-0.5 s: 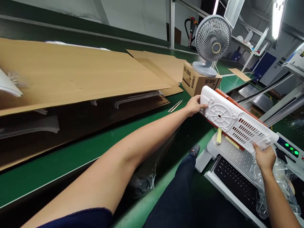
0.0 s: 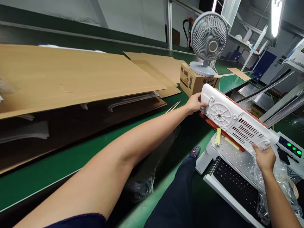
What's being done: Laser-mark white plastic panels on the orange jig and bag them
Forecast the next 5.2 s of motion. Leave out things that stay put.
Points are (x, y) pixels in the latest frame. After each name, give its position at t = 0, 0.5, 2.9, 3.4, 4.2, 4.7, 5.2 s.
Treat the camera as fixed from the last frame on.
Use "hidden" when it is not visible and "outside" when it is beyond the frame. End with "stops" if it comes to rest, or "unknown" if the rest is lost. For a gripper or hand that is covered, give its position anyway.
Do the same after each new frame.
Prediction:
white plastic vented panel: (237, 120) (233, 119) (230, 120) stops
clear plastic bag: (278, 186) (276, 186) hidden outside outside (185, 219) (195, 195)

